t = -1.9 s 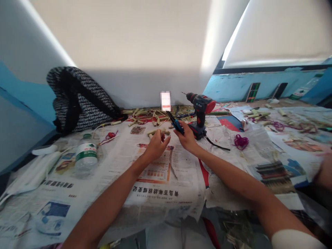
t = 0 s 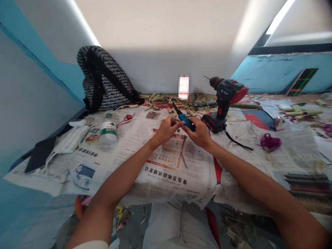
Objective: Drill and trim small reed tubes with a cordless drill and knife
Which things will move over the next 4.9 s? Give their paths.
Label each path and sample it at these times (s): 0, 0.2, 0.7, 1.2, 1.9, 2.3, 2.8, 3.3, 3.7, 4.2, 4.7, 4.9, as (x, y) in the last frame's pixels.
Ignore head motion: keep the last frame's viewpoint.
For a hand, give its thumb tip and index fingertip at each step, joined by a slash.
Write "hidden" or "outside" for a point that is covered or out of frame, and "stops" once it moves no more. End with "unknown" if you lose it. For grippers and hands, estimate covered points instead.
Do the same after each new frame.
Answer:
thick green reed tube: (173, 120) (172, 119) (173, 120) (172, 118) (168, 117) (163, 114) (170, 119) (170, 120) (170, 119) (170, 118) (170, 120) (170, 123)
left hand: (187, 121)/(175, 124) (185, 120)/(173, 123) (187, 125)/(172, 124) (186, 121)/(171, 123) (185, 131)/(168, 122) (178, 116)/(163, 120) (181, 129)/(173, 119) (184, 128)/(168, 122) (184, 122)/(166, 124) (185, 120)/(168, 123) (186, 128)/(165, 125) (186, 130)/(165, 127)
right hand: (181, 125)/(183, 121) (181, 126)/(182, 122) (183, 129)/(181, 125) (182, 126)/(182, 122) (181, 132)/(177, 127) (183, 124)/(182, 119) (181, 132)/(177, 128) (181, 131)/(178, 129) (180, 131)/(175, 128) (180, 126)/(180, 126) (184, 131)/(179, 124) (184, 133)/(179, 126)

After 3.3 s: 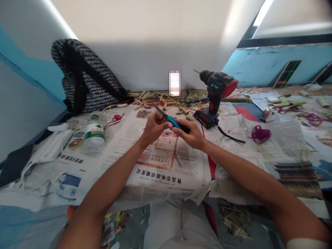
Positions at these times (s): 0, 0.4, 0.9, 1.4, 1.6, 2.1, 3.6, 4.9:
blue utility knife: (172, 121) (172, 122) (174, 116) (173, 119) (171, 122) (172, 123) (178, 115) (186, 112)
left hand: (175, 125)/(158, 120) (175, 120)/(157, 122) (176, 117)/(159, 122) (177, 125)/(156, 124) (177, 127)/(156, 126) (179, 127)/(157, 126) (170, 125)/(170, 120) (169, 119)/(170, 119)
right hand: (171, 129)/(170, 127) (171, 129)/(167, 126) (171, 124)/(172, 124) (176, 129)/(170, 122) (176, 131)/(170, 124) (177, 130)/(172, 129) (178, 121)/(180, 113) (188, 118)/(187, 111)

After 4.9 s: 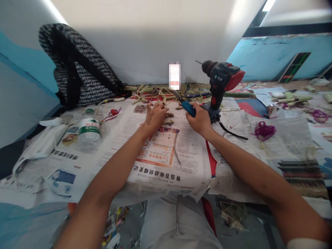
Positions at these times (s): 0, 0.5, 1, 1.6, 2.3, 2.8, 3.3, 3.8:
blue utility knife: (187, 107) (189, 110) (186, 114) (184, 115) (184, 114) (182, 116) (181, 116) (179, 123)
short tan reed tube: (169, 116) (171, 105) (174, 116) (174, 115) (173, 116) (172, 118) (168, 117) hidden
left hand: (168, 114)/(169, 114) (175, 109)/(174, 111) (179, 112)/(178, 119) (179, 113)/(176, 120) (178, 110)/(175, 118) (179, 113)/(175, 120) (174, 126)/(166, 114) (158, 127)/(172, 112)
right hand: (188, 114)/(187, 106) (188, 115)/(188, 112) (188, 118)/(187, 119) (187, 119)/(186, 120) (190, 117)/(188, 115) (186, 121)/(184, 116) (179, 121)/(185, 102) (183, 110)/(181, 100)

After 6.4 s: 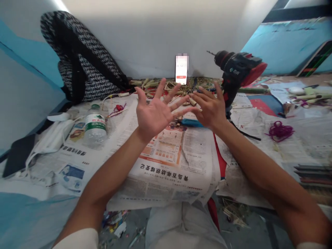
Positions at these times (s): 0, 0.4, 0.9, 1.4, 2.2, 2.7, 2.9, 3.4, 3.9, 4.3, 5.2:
blue utility knife: (190, 122) (190, 122) (190, 122) (190, 122) (187, 123) (194, 104) (196, 102) (196, 102) (195, 103) (193, 116) (193, 116)
left hand: (140, 85)/(171, 79) (142, 80)/(176, 83) (143, 79)/(188, 89) (148, 82)/(189, 92) (165, 96)/(163, 92) (165, 98)/(164, 102) (164, 96)/(164, 104) (150, 85)/(155, 90) (145, 83)/(164, 89) (146, 86)/(175, 98) (168, 95)/(181, 116)
right hand: (177, 122)/(176, 102) (175, 131)/(169, 114) (163, 136)/(155, 105) (200, 99)/(191, 88) (189, 129)/(186, 122) (194, 110)/(192, 103) (196, 108)/(195, 101) (196, 108)/(194, 101) (195, 108)/(194, 103) (185, 115)/(185, 96) (181, 114)/(180, 113)

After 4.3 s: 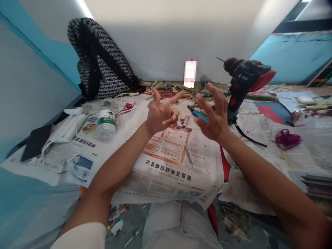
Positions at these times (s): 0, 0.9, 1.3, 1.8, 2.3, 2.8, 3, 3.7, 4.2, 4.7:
blue utility knife: (199, 115) (199, 115) (199, 115) (197, 114) (205, 100) (204, 108) (200, 111) (200, 114) (213, 104) (199, 113)
thick green reed tube: (170, 110) (170, 110) (170, 110) (167, 109) (179, 104) (188, 111) (187, 114) (185, 106) (187, 110) (187, 109)
left hand: (158, 84)/(183, 97) (178, 94)/(188, 115) (162, 98)/(162, 92) (167, 110)/(168, 101) (181, 107)/(175, 93) (189, 117)/(187, 101) (189, 117)/(187, 103) (187, 112)/(183, 97) (187, 114)/(182, 98) (188, 115)/(181, 103)
right hand: (192, 114)/(194, 96) (188, 112)/(187, 112) (201, 105)/(204, 110) (201, 115)/(202, 114) (202, 107)/(203, 99) (192, 113)/(193, 109) (191, 116)/(192, 111) (199, 117)/(201, 118) (210, 109)/(211, 112) (202, 117)/(202, 117)

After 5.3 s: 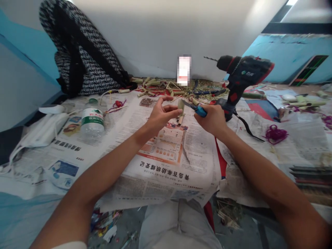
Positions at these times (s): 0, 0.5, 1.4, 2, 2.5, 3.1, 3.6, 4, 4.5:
blue utility knife: (198, 110) (200, 107) (200, 106) (206, 101) (206, 105) (207, 101) (204, 103) (198, 110) (200, 109)
thick green reed tube: (181, 107) (157, 106) (157, 111) stops
slim pale reed tube: (181, 120) (181, 120) (181, 120) (187, 109) (191, 108) (188, 106) (187, 110) (186, 108) (188, 105)
left hand: (183, 111)/(173, 100) (159, 108)/(153, 96) (185, 116)/(181, 109) (190, 108)/(183, 99) (191, 108)/(183, 100) (191, 109)/(181, 97) (188, 115)/(189, 102) (191, 108)/(182, 96) (194, 107)/(180, 98)
right hand: (197, 113)/(199, 117) (199, 113)/(200, 114) (200, 110)/(200, 112) (193, 104)/(195, 111) (195, 102)/(199, 111) (192, 103)/(193, 108) (190, 109)/(189, 109) (196, 112)/(198, 115) (199, 112)/(200, 114)

